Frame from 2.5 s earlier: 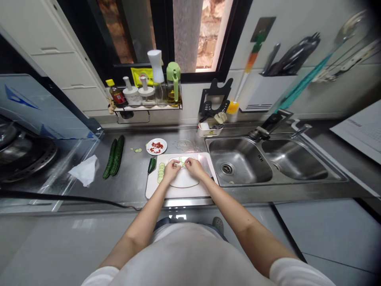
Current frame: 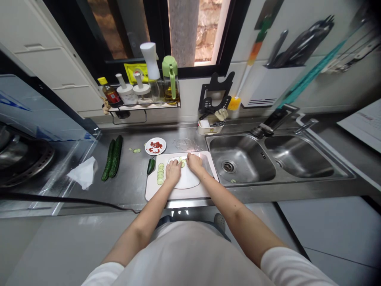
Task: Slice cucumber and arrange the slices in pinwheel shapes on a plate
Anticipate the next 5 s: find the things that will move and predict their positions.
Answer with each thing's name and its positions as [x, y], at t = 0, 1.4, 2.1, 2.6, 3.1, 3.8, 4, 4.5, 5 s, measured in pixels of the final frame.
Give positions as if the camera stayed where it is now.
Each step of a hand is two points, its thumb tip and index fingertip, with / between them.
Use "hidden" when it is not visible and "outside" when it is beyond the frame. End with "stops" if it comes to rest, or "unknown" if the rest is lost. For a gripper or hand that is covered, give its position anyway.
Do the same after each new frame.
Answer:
thin cucumber slice: [160, 182] [160, 182] [159, 182] [159, 181] [165, 179] [180, 177] stops
left hand: [180, 166]/[182, 163] [177, 165]/[180, 161] [157, 177]/[158, 174] [160, 183]/[156, 182] [164, 178]/[161, 178] [177, 173]/[176, 174] [177, 172]/[180, 173] [182, 176]/[180, 169] [184, 176]/[181, 168]
right hand: [187, 159]/[188, 157] [191, 169]/[190, 170] [194, 176]/[193, 178] [195, 177]/[194, 179] [193, 176]/[191, 178] [183, 174]/[181, 176] [184, 173]/[182, 175] [183, 176]/[182, 178] [185, 177]/[185, 179]

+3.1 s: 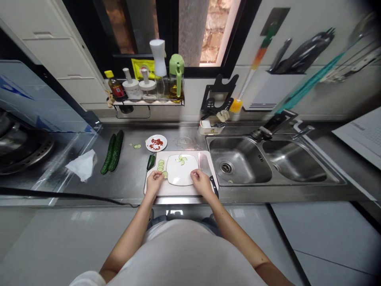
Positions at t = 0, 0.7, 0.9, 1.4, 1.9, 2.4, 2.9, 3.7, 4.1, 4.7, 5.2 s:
thin cucumber slice: [165, 175] [180, 173] [180, 174] [181, 173] [182, 173] [185, 174] [187, 174] [189, 174] [190, 173] [192, 168] [193, 167]
left hand: [164, 173]/[161, 174] [177, 169]/[176, 170] [178, 168]/[180, 170] [183, 172]/[181, 166] [184, 173]/[182, 165] [185, 175]/[185, 166] [187, 175]/[189, 169] [186, 175]/[190, 172] [186, 178]/[192, 176] [188, 172]/[194, 170] [188, 172]/[193, 170]
right hand: [193, 173]/[191, 175] [183, 170]/[182, 172] [184, 170]/[183, 171] [184, 173]/[182, 174] [186, 174]/[185, 175] [188, 175]/[187, 177] [191, 176]/[190, 178] [193, 179]/[191, 178] [193, 179]/[191, 178] [194, 173]/[193, 172] [194, 173]/[194, 172]

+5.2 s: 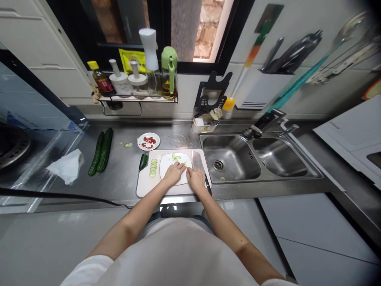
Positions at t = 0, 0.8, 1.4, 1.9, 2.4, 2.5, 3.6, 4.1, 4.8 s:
thin cucumber slice: [153, 174] [153, 174] [153, 174] [153, 174] [153, 174] [153, 174] [152, 174] [161, 166] [171, 170]
left hand: [182, 170]/[187, 168] [182, 171]/[187, 167] [182, 171]/[187, 167] [183, 171]/[187, 167] [179, 171]/[185, 166] [172, 172]/[176, 167] [151, 175]/[150, 174] [160, 167]/[158, 167] [170, 168]/[167, 166]
right hand: [188, 171]/[188, 170] [188, 171]/[188, 169] [188, 170]/[188, 169] [189, 171]/[189, 168] [189, 170]/[189, 166] [190, 170]/[189, 166] [185, 174]/[183, 171] [181, 169]/[179, 165] [176, 166]/[175, 168]

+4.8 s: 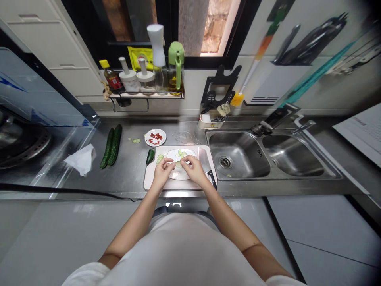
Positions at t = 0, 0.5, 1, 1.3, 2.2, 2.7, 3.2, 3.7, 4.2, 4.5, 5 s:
thin cucumber slice: [177, 165] [177, 165] [179, 163] [179, 161] [181, 157] [186, 156] [191, 160] stops
left hand: [176, 162]/[174, 161] [176, 159]/[176, 157] [178, 162]/[175, 153] [179, 161]/[174, 151] [182, 160]/[178, 154] [185, 158]/[184, 156] [189, 163]/[190, 162] stops
right hand: [182, 161]/[181, 163] [181, 162]/[179, 164] [181, 162]/[181, 165] [181, 161]/[181, 163] [185, 159]/[185, 160] [189, 155]/[189, 156] [194, 159]/[193, 159] [194, 160]/[194, 159] [195, 161]/[195, 162] [194, 163]/[194, 164] [193, 164]/[193, 165]

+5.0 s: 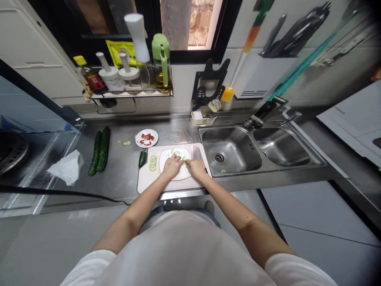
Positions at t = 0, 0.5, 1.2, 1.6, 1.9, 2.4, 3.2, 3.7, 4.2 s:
right hand: [186, 163]/[187, 164] [192, 160]/[193, 160] [188, 162]/[193, 160] [188, 163]/[192, 160] [188, 158]/[192, 157] [185, 156]/[192, 155] [190, 161]/[190, 160] [189, 162]/[188, 162] [188, 166]/[188, 167]

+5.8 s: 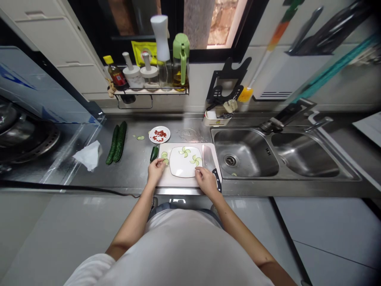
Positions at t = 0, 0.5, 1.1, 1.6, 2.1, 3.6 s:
thin cucumber slice: [166, 161] [181, 163] [185, 161] [185, 162] [185, 162] [184, 170]
left hand: [166, 161]/[164, 159] [182, 164]/[180, 161] [182, 157]/[183, 156] [186, 161]/[182, 151] [187, 160]/[183, 152] [182, 170]/[184, 166]
right hand: [197, 171]/[194, 168] [185, 161]/[183, 159] [188, 158]/[187, 161] [188, 162]/[187, 163] [187, 162]/[187, 165] [187, 171]/[186, 171]

